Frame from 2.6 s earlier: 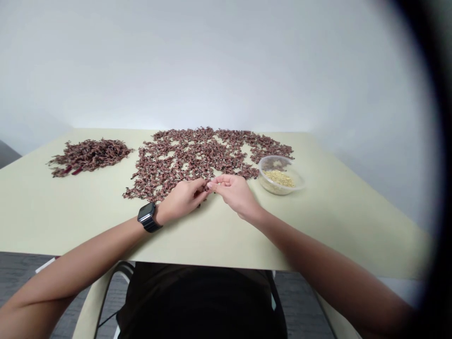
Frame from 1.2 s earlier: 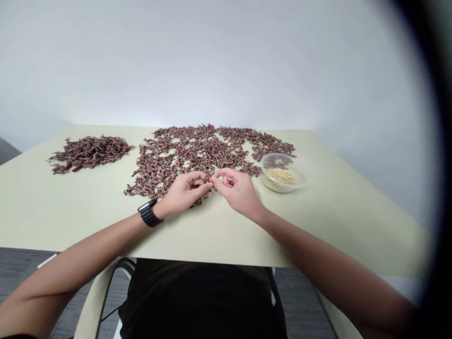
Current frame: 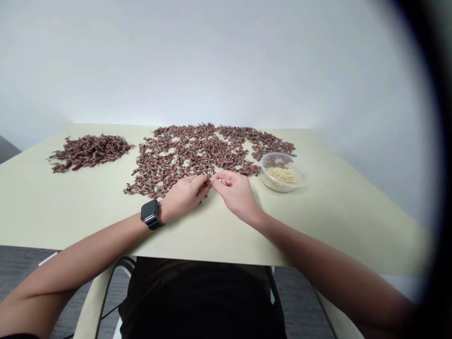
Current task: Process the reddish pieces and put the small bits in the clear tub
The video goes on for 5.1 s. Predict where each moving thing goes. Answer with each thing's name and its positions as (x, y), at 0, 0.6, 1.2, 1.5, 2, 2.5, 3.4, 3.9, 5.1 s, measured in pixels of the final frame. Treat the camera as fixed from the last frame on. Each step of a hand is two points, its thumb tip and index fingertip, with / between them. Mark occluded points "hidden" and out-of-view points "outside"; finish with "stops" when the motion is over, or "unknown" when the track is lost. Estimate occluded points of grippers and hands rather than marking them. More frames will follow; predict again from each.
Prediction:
left hand: (208, 187)/(205, 191) (209, 188)/(205, 191) (209, 188)/(205, 191) (209, 187)/(204, 191) (211, 190)/(208, 191) (214, 190)/(210, 193) (210, 189)/(207, 191) (216, 191)/(210, 193) (211, 185)/(211, 181)
right hand: (212, 180)/(212, 184) (212, 180)/(213, 183) (215, 183)/(213, 186) (211, 181)/(213, 186) (211, 180)/(212, 183) (215, 182)/(214, 182) (210, 181)/(213, 186) (210, 181)/(214, 183) (219, 173)/(218, 171)

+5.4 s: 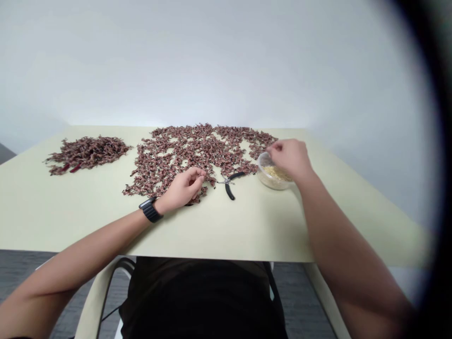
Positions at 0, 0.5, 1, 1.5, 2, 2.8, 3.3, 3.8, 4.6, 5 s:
small reddish piece: (205, 174) (205, 174) (205, 173) (197, 168) (204, 172) (209, 176) (209, 177) stops
tiny gold pin: hidden hidden hidden (226, 166) (211, 173) (211, 174) stops
left hand: (206, 178)/(206, 179) (207, 178)/(207, 178) (206, 177)/(205, 177) (201, 168)/(198, 171) (207, 172)/(204, 176) (211, 178)/(210, 182) (210, 182)/(208, 179) (211, 181)/(211, 183) (211, 183)/(210, 181) (211, 182)/(210, 179)
right hand: (268, 151)/(268, 154) (269, 165)/(268, 166) (271, 161)/(270, 162) (226, 168)/(229, 171) (213, 173)/(213, 176) (215, 176)/(212, 179) (211, 175)/(211, 180) stops

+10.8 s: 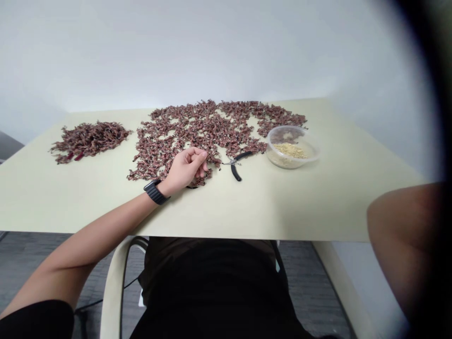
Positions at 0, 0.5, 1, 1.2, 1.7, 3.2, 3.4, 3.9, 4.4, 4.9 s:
small reddish piece: (207, 153) (207, 153) (208, 154) (209, 156) (213, 158) (214, 158) (215, 159) stops
tiny gold pin: hidden hidden hidden (220, 153) (215, 156) (216, 158) (216, 158) (216, 162) stops
left hand: (209, 153)/(207, 159) (208, 153)/(208, 158) (209, 154)/(210, 158) (211, 156)/(212, 159) (215, 161)/(213, 160) (215, 162)/(215, 161) (215, 162)/(215, 162) (216, 163)/(216, 167) stops

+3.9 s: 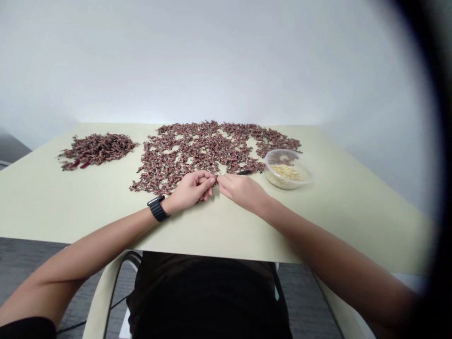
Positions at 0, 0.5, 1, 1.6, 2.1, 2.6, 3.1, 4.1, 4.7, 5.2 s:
left hand: (217, 180)/(217, 183) (217, 183)/(217, 181) (217, 182)/(217, 181) (217, 184)/(218, 182) (217, 184)/(218, 180) (218, 181)/(218, 181) (217, 185)/(217, 180) (220, 187)/(216, 186) (218, 185)/(216, 181) (220, 189)/(217, 187)

